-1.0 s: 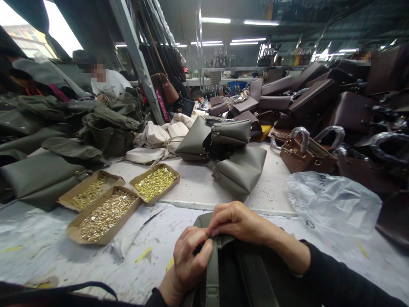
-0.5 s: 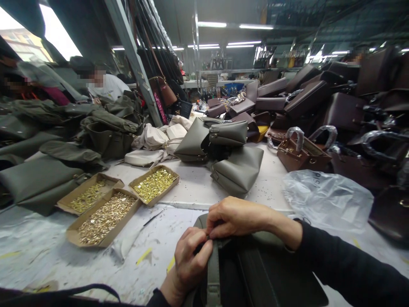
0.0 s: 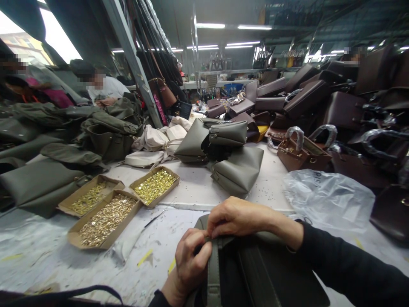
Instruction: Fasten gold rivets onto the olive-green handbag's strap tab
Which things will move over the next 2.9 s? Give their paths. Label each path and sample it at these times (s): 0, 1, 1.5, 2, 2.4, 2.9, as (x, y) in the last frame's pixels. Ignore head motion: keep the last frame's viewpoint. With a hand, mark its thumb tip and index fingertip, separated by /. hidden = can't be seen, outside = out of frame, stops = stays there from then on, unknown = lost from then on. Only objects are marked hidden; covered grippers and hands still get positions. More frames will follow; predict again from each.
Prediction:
olive-green handbag with buckle strap: (235, 273) (234, 274) (233, 275) (234, 279) (235, 289) (196, 270)
left hand: (210, 245)/(213, 246) (210, 244)/(212, 246) (208, 246)/(211, 246) (204, 246)/(209, 248) (207, 242)/(205, 236) (158, 223)/(154, 219)
right hand: (212, 238)/(210, 240) (208, 239)/(204, 235) (214, 236)/(210, 241) (211, 239)/(215, 242) (209, 233)/(214, 229) (261, 271)/(256, 262)

